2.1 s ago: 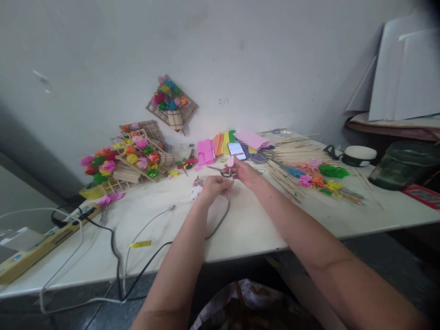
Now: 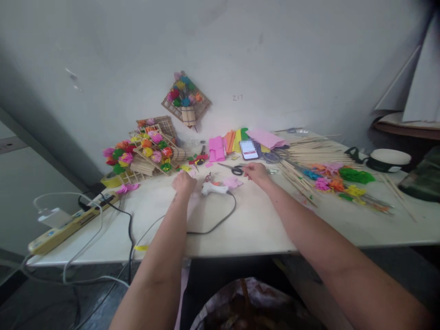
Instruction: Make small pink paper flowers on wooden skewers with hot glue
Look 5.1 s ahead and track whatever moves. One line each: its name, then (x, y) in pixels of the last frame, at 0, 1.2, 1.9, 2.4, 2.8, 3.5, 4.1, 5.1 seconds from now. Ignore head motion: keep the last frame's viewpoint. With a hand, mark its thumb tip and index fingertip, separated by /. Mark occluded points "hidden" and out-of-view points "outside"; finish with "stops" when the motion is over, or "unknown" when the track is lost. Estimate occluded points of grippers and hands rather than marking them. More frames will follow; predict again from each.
pink paper flower on a wooden skewer: hidden hidden (230, 170) (223, 169) (222, 166) (213, 158) (224, 164) (225, 163)
left hand: (192, 181)/(188, 177) (217, 164)/(217, 166) (235, 170)/(233, 174) (228, 164)/(228, 166) (229, 164)/(228, 166) (222, 161)/(220, 163) (230, 163)/(228, 167) (232, 164)/(228, 169)
right hand: (242, 169)/(243, 173) (231, 180)/(236, 179) (234, 172)/(233, 173) (263, 158)/(263, 164) (269, 159)/(269, 160) (240, 173)/(239, 171) (261, 168)/(261, 169) (261, 166)/(260, 168)

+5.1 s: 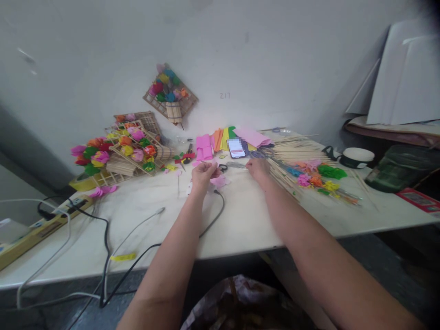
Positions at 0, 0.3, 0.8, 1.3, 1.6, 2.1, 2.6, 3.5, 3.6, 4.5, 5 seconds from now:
pink paper flower on a wooden skewer: (212, 162) (213, 163) (215, 161) (221, 166) (224, 170) (231, 176) (231, 176) (222, 167) (221, 166) (209, 161) (210, 161)
left hand: (219, 163)/(216, 168) (219, 163)/(216, 167) (219, 163)/(217, 167) (222, 166)/(219, 169) (224, 169)/(222, 171) (230, 177)/(228, 178) (230, 176)/(229, 177) (222, 167)/(220, 169) (220, 165)/(218, 168) (211, 162)/(209, 162) (211, 162)/(209, 162)
right hand: (248, 165)/(247, 166) (249, 162)/(248, 164) (233, 161)/(233, 163) (220, 178)/(222, 178) (230, 166)/(226, 166) (227, 164)/(227, 163) (227, 165)/(229, 163) (224, 167)/(226, 171) (223, 171)/(222, 175) (219, 177)/(220, 176) (218, 181)/(219, 180)

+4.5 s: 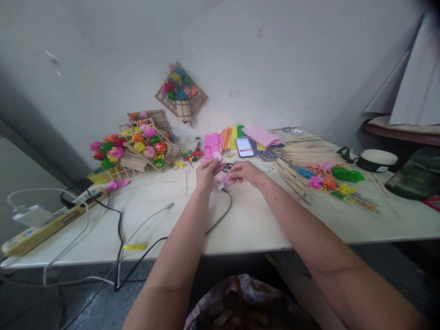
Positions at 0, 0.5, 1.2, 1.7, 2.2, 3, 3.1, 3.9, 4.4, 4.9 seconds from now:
pink paper flower on a wooden skewer: (218, 159) (218, 159) (218, 158) (218, 158) (219, 159) (230, 166) (230, 166) (205, 153) (195, 149) (176, 150)
white hot glue gun: (217, 186) (217, 186) (217, 186) (217, 186) (217, 186) (217, 186) (217, 186) (217, 186) (206, 186) (225, 155)
left hand: (219, 159)/(217, 160) (219, 160)/(218, 160) (219, 160)/(218, 161) (221, 160)/(218, 163) (223, 160)/(221, 163) (235, 167)/(233, 168) (236, 167)/(233, 169) (210, 155)/(209, 158) (199, 152)/(198, 153) (184, 150)/(183, 152)
right hand: (227, 175)/(228, 175) (226, 179)/(226, 178) (225, 180)/(227, 179) (226, 181)/(226, 180) (227, 171)/(228, 176) (227, 158)/(232, 162) (228, 158)/(231, 162) (217, 176)/(218, 175) (207, 189)/(209, 181) (225, 161)/(231, 150)

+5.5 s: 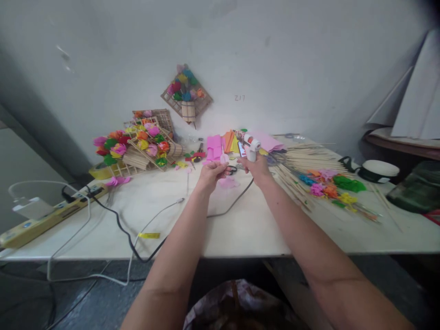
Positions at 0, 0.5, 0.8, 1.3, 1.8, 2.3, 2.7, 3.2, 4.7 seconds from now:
pink paper flower on a wooden skewer: (224, 160) (230, 166) (230, 166) (229, 164) (218, 161) stops
white hot glue gun: (250, 144) (245, 144) (245, 143) (246, 144) (245, 149) (237, 158) stops
left hand: (228, 164)/(226, 168) (234, 168)/(231, 171) (235, 168)/(232, 171) (233, 167)/(230, 170) (222, 166)/(220, 167) (219, 166)/(218, 166) stops
right hand: (238, 158)/(242, 158) (232, 159)/(236, 156) (232, 159)/(237, 157) (233, 157)/(238, 156) (243, 154)/(237, 160) (238, 159)/(236, 170) (237, 161)/(238, 172) (236, 163)/(241, 175) (235, 163)/(242, 176)

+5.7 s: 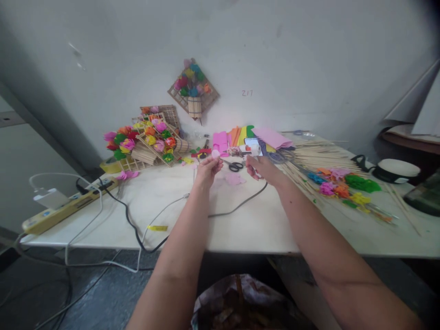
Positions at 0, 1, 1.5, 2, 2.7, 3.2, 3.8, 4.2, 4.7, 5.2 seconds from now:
pink paper flower on a wooden skewer: (216, 156) (225, 150) (228, 155) (233, 158) (230, 155) (233, 158) (241, 163) (241, 162) (242, 164) (239, 161)
white hot glue gun: (245, 151) (225, 179) (229, 181) stops
left hand: (219, 158)/(218, 160) (229, 155)/(225, 156) (233, 160)/(230, 161) (237, 163)/(234, 166) (235, 160)/(234, 161) (236, 162)/(234, 166) (243, 169)/(241, 170) (244, 169)/(241, 169) (245, 170)/(242, 170) (242, 166)/(239, 168)
right hand: (245, 156)/(247, 167) (217, 182)/(219, 178) (266, 166)/(264, 167) (259, 169)/(260, 170) (244, 162)/(244, 162) (234, 173)/(236, 176) (248, 157)/(244, 156) (246, 157)/(243, 155) (244, 157)/(246, 157) (243, 157)/(241, 159)

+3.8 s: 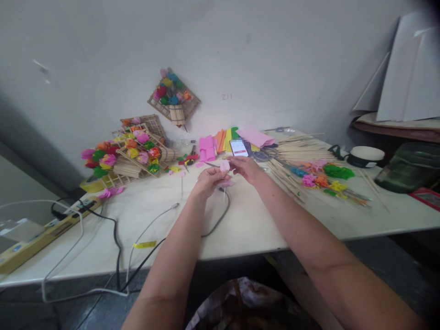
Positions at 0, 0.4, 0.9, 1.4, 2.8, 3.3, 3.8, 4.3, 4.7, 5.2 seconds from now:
pink paper flower on a wooden skewer: (225, 167) (225, 166) (226, 168) (222, 164) (215, 163) (216, 163) (216, 163) (216, 162) (197, 156) (181, 155)
white hot glue gun: (215, 188) (215, 188) (215, 188) (215, 188) (215, 188) (215, 188) (215, 188) (215, 188) (215, 188) (202, 184)
left hand: (227, 173)/(225, 174) (227, 172)/(225, 173) (228, 173)/(227, 173) (225, 170)/(223, 171) (219, 167)/(218, 167) (219, 166)/(219, 166) (219, 166)/(217, 168) (219, 166)/(216, 168) (202, 159)/(202, 158) (185, 157)/(184, 157)
right hand: (231, 160)/(227, 159) (229, 160)/(226, 158) (227, 161)/(230, 160) (226, 160)/(225, 163) (222, 172)/(223, 175) (220, 172)/(223, 175) (219, 173)/(222, 175) (218, 173)/(220, 175) (216, 173)/(217, 176) (212, 189)/(205, 179)

